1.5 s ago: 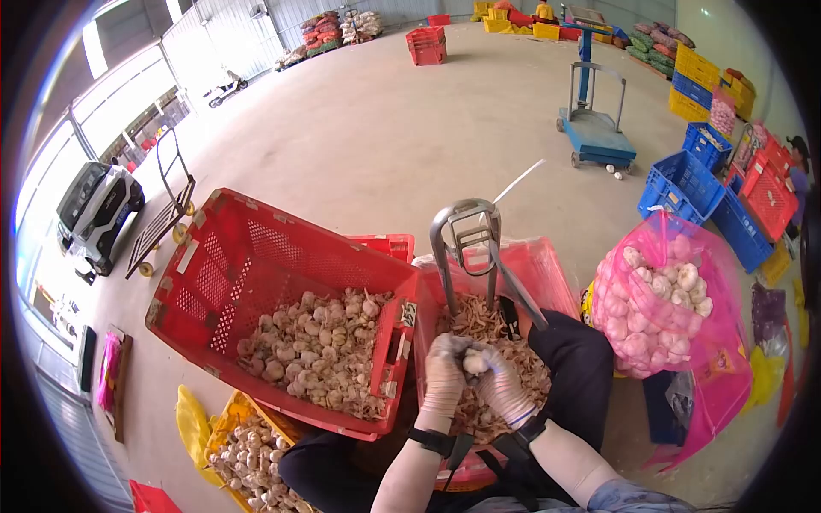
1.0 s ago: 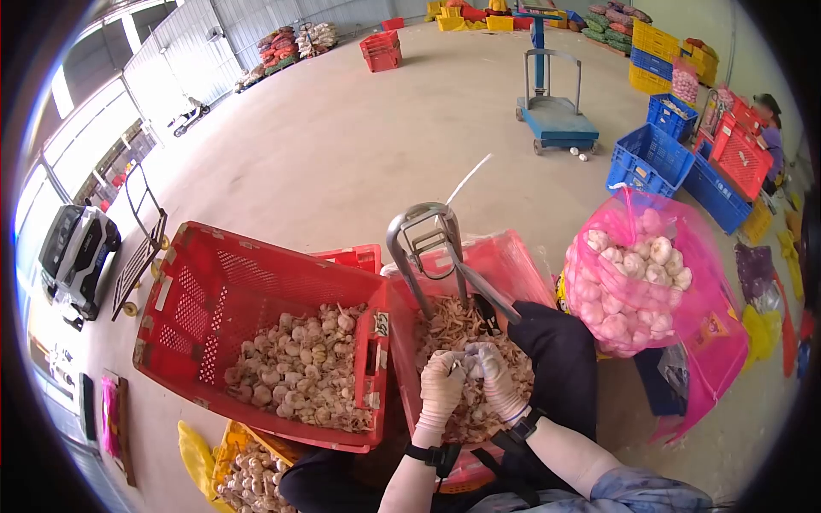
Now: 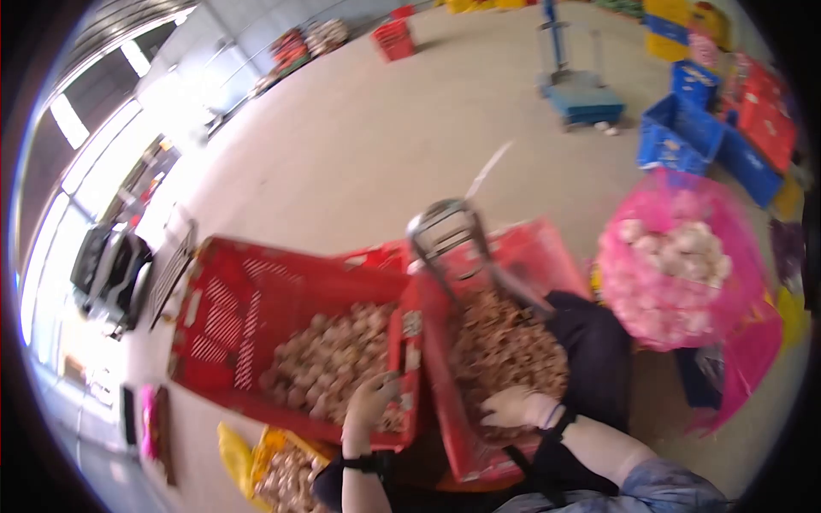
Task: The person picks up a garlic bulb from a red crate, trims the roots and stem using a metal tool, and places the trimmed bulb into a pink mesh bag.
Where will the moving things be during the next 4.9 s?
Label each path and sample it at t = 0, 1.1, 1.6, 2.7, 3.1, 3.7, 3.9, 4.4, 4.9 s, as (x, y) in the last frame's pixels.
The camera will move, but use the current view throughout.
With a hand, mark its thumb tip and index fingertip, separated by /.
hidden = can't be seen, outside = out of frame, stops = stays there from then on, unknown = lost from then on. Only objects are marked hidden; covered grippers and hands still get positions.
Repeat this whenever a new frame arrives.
white garlic bulb: hidden (365, 367) (490, 374) (493, 373) (498, 376) (491, 377) (494, 376) (494, 378) (491, 383)
left hand: (395, 386)/(398, 377) (377, 368)/(370, 359) (487, 387)/(479, 378) (493, 368)/(491, 355) (495, 375)/(499, 365) (496, 378)/(489, 363) (497, 375)/(491, 364) (466, 375)/(463, 368) (489, 381)/(487, 376)
right hand: (485, 421)/(490, 412) (476, 417)/(481, 407) (480, 393)/(484, 354) (507, 359)/(496, 373) (513, 359)/(500, 374) (505, 359)/(491, 368) (503, 362)/(494, 366) (503, 359)/(490, 380) (499, 368)/(490, 375)

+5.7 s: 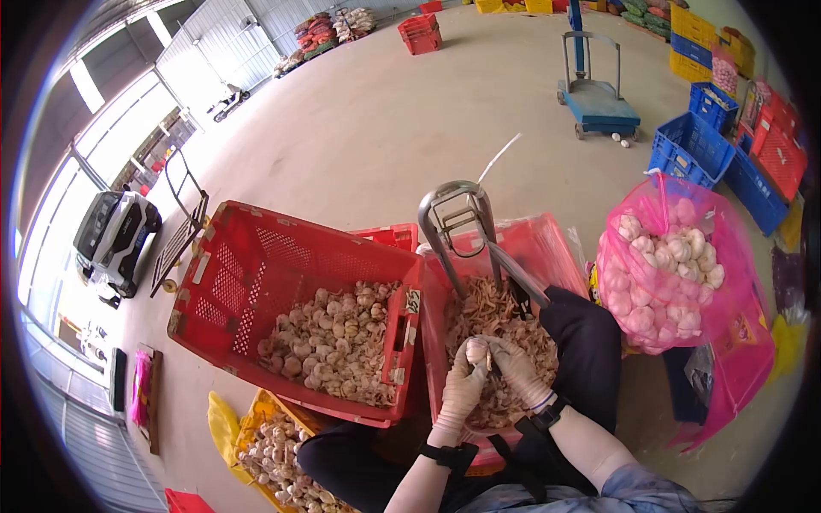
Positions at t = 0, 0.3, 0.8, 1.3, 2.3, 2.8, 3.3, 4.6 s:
white garlic bulb: (477, 350) (475, 359) (459, 367) (472, 378) (452, 327) (462, 282) (444, 314) (473, 379)
left hand: (487, 355)/(477, 337) (481, 369)/(468, 343) (467, 372)/(461, 351) (479, 388)/(463, 350) (469, 334)/(457, 315) (474, 282)/(457, 283) (450, 306)/(445, 295) (474, 377)/(476, 361)
right hand: (490, 342)/(481, 339) (475, 360)/(474, 346) (497, 379)/(500, 372) (472, 364)/(471, 362) (516, 272)/(530, 259) (520, 266)/(527, 286) (519, 293)/(529, 273) (484, 391)/(471, 372)

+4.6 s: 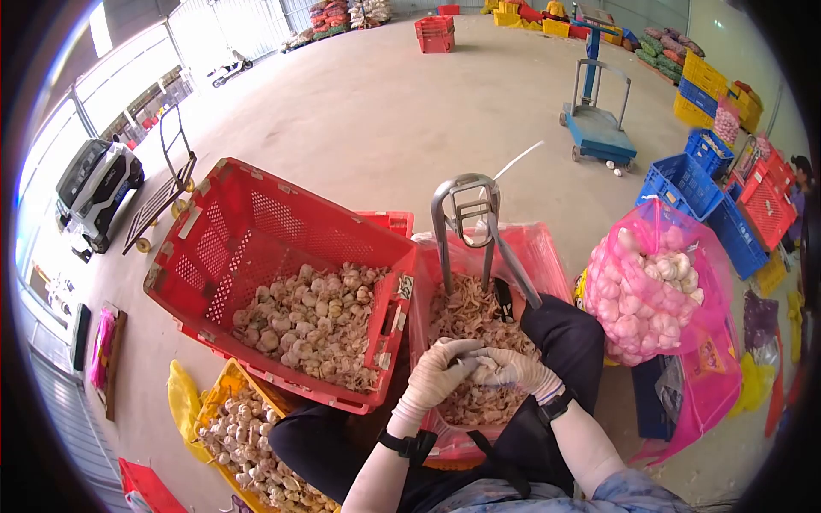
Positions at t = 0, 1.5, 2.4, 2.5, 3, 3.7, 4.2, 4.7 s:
white garlic bulb: hidden hidden (355, 321) (354, 311) (407, 347) (478, 348) (481, 344) (473, 333)
left hand: (475, 363)/(478, 348) (424, 376)/(425, 376) (311, 346)/(316, 342) (313, 344)/(318, 337) (416, 353)/(410, 330) (410, 338)/(417, 347) (466, 340)/(465, 334) (488, 337)/(471, 307)
right hand: (482, 378)/(467, 360) (451, 405)/(454, 401) (353, 329)/(352, 318) (349, 325)/(348, 310) (417, 322)/(396, 329) (492, 330)/(468, 337) (493, 332)/(472, 333) (484, 316)/(479, 311)

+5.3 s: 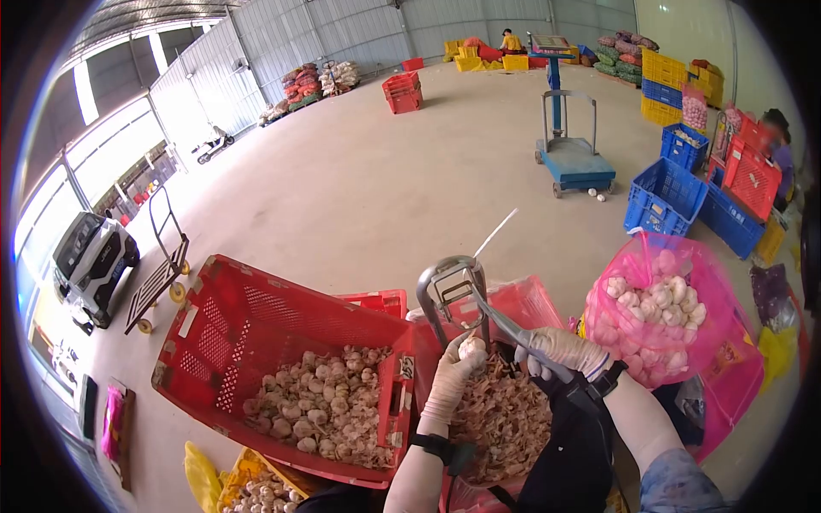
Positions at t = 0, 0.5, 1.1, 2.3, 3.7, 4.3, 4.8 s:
white garlic bulb: (472, 349) (466, 342) (459, 360) (467, 339) (487, 405) (666, 283) hidden
metal cutter lever: (523, 339) (523, 332) (508, 332) stops
left hand: (482, 353)/(475, 335) (463, 339)/(473, 341) (441, 347)/(460, 342) (478, 335)/(474, 337) (487, 404)/(482, 394) (457, 426)/(463, 422) (422, 447)/(423, 448)
right hand: (525, 334)/(523, 357) (532, 324)/(521, 350) (510, 356)/(518, 346) (514, 348)/(514, 354) (508, 391)/(486, 397) (625, 336)/(590, 322) (436, 441)/(441, 435)

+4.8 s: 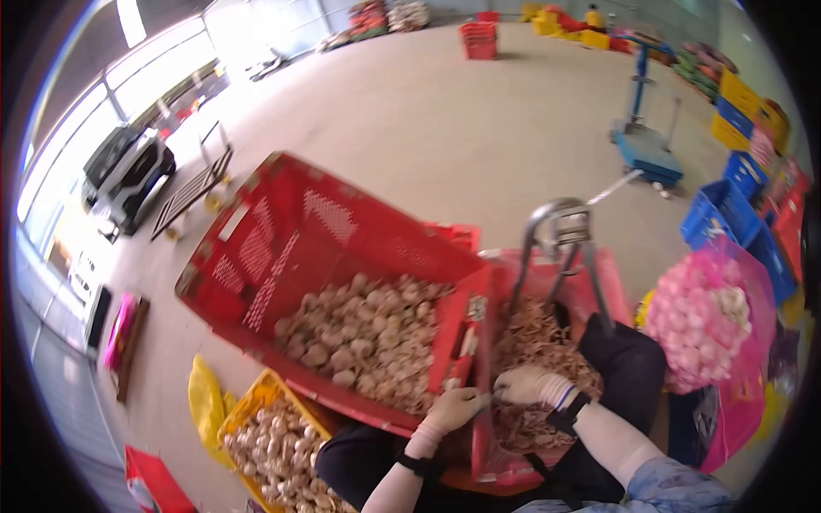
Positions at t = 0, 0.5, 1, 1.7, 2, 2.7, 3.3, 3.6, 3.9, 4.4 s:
white garlic bulb: hidden (382, 335) (431, 360) (254, 433) hidden hidden hidden hidden hidden hidden
white garlic bulb: hidden hidden hidden hidden (384, 356) (404, 368) (520, 378) (528, 379) (558, 376) (553, 389)
left hand: (484, 400)/(481, 402) (391, 366)/(399, 368) (426, 362)/(418, 349) (259, 439)/(249, 413) (264, 420)/(269, 406) (395, 372)/(395, 364) (514, 387)/(511, 360) (522, 392)/(518, 387) (497, 390)/(496, 387) (551, 391)/(553, 377)
right hand: (497, 395)/(499, 390) (392, 342)/(379, 336) (432, 373)/(431, 373) (441, 370)/(444, 369) (383, 360)/(380, 352) (402, 364)/(401, 369) (515, 383)/(508, 378) (527, 390)/(529, 368) (562, 363)/(559, 380) (560, 373)/(550, 388)

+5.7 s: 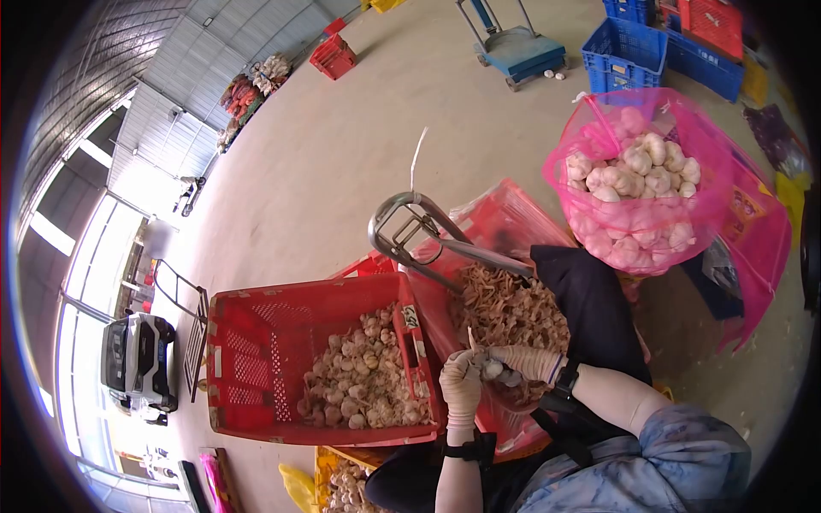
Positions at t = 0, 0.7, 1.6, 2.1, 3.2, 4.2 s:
white garlic bulb: (488, 367) (482, 364) (482, 365) (485, 353) (456, 361) (435, 292)
left hand: (479, 359)/(479, 350) (457, 357)/(455, 357) (478, 364)/(483, 347) (497, 354)/(476, 343) (436, 356)/(449, 349) (443, 287)/(432, 278)
right hand: (483, 354)/(491, 370) (486, 352)/(477, 369) (482, 361)/(481, 353) (486, 348)/(489, 338) (489, 320)/(491, 316) (464, 254)/(479, 269)

